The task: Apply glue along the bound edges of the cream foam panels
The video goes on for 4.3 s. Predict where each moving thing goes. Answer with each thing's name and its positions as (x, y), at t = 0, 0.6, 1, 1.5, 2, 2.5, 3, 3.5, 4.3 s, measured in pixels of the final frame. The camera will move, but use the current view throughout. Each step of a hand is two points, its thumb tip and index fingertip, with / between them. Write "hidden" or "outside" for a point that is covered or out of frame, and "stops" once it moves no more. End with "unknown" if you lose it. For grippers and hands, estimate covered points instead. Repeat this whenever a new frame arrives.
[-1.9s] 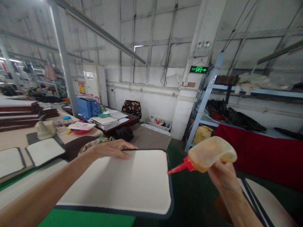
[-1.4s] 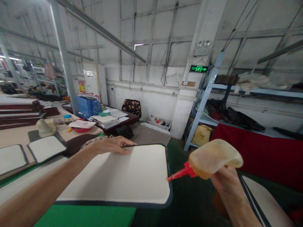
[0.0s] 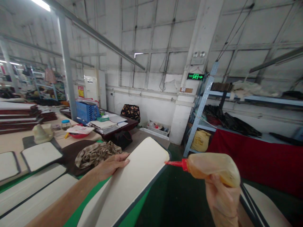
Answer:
glue squeeze bottle with red nozzle: (210, 168) (196, 166) (194, 164) (190, 170) (189, 174) (187, 178) (187, 171) (182, 162) (177, 195)
long cream foam panel with dark binding: (129, 184) (129, 184) (130, 186) (132, 188) (135, 184) (135, 173) (134, 168) (135, 186) (147, 187)
left hand: (131, 162)/(138, 159) (132, 161)/(136, 160) (132, 161)/(135, 160) (136, 159)/(137, 159) (137, 154)/(136, 155) (133, 150)/(133, 151) (132, 148)/(130, 150) (135, 164)/(139, 156) (145, 170)/(145, 156)
right hand: (212, 170)/(219, 165) (198, 167)/(204, 163) (196, 165)/(201, 162) (193, 170)/(196, 166) (193, 175)/(193, 171) (190, 178)/(190, 174) (190, 171)/(190, 167) (185, 165)/(190, 159) (185, 193)/(186, 177)

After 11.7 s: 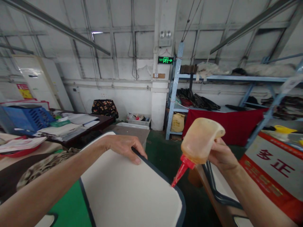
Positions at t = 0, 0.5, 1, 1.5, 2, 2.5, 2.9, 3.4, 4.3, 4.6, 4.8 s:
glue squeeze bottle with red nozzle: (199, 143) (197, 142) (202, 143) (206, 145) (200, 150) (196, 148) (197, 152) (200, 153) (203, 158) (207, 160) (206, 161)
long cream foam panel with dark binding: (125, 189) (121, 189) (119, 184) (118, 181) (113, 181) (111, 183) (113, 181) (113, 178) (114, 174) (113, 171) (116, 170)
left hand: (140, 166)/(146, 165) (136, 163)/(142, 164) (132, 159)/(137, 159) (130, 153)/(130, 155) (127, 152)/(127, 156) (125, 155)/(127, 157) (125, 153)/(128, 156) (125, 151)/(128, 154) (125, 148)/(128, 152) (124, 147)/(128, 149) (125, 146)/(127, 149)
right hand: (208, 142)/(202, 133) (204, 141)/(199, 133) (208, 143)/(205, 136) (210, 147)/(211, 141) (205, 152)/(206, 148) (201, 150)/(202, 147) (201, 154)/(201, 149) (203, 154)/(203, 151) (206, 163)/(208, 161) (206, 163)/(208, 158) (207, 163)/(212, 160)

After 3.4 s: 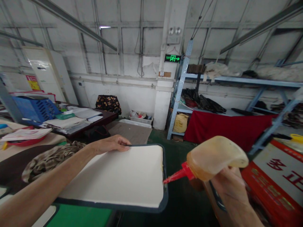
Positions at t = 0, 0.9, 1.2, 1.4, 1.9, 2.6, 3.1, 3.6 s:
glue squeeze bottle with red nozzle: (213, 159) (215, 164) (219, 167) (219, 168) (214, 157) (199, 149) (191, 152) (186, 156)
long cream foam panel with dark binding: (117, 177) (118, 172) (117, 169) (120, 169) (133, 165) (135, 166) (130, 173) (127, 175)
left hand: (131, 149)/(133, 153) (131, 147)/(133, 151) (130, 145)/(133, 148) (130, 144)/(131, 147) (133, 145)/(130, 148) (130, 149)/(129, 152) (127, 148)/(123, 153) (127, 147)/(125, 149)
right hand: (217, 161)/(216, 157) (218, 170)/(220, 167) (218, 170)/(220, 164) (220, 171)/(224, 166) (214, 157)/(219, 155) (201, 149)/(205, 148) (194, 153)/(197, 151) (190, 157)/(191, 153)

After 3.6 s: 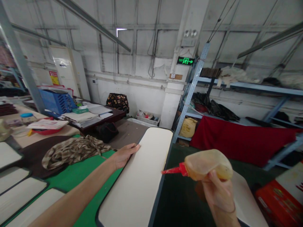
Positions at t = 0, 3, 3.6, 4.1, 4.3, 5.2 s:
glue squeeze bottle with red nozzle: (205, 165) (178, 157) (181, 164) (175, 161) (189, 168) (206, 155)
long cream foam panel with dark binding: (140, 177) (151, 142) (149, 151) (143, 152) (131, 146) (126, 177)
left hand: (142, 148)/(138, 150) (148, 161)/(149, 158) (160, 138)/(161, 135) (152, 137)/(150, 137) (141, 133)/(142, 131) (138, 155)/(146, 152)
right hand: (210, 167)/(210, 162) (185, 157)/(180, 156) (188, 162)/(181, 160) (181, 161)/(178, 160) (194, 164)/(192, 165) (213, 154)/(210, 151)

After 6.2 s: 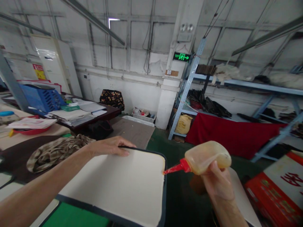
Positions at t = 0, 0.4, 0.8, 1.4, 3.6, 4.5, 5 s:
glue squeeze bottle with red nozzle: (205, 158) (205, 161) (205, 163) (205, 164) (165, 166) (159, 176) (164, 173)
long cream foam panel with dark binding: (117, 183) (116, 179) (115, 178) (114, 172) (119, 169) (121, 159) (123, 155)
left hand: (131, 156)/(140, 155) (130, 153)/(139, 153) (128, 153)/(138, 151) (125, 149)/(134, 148) (121, 141)/(121, 143) (119, 136)/(119, 137) (120, 134)/(119, 135)
right hand: (211, 158)/(210, 152) (209, 164)/(211, 156) (209, 168)/(210, 161) (208, 166)/(211, 161) (164, 169)/(174, 160) (157, 181)/(168, 167) (164, 174)/(170, 167)

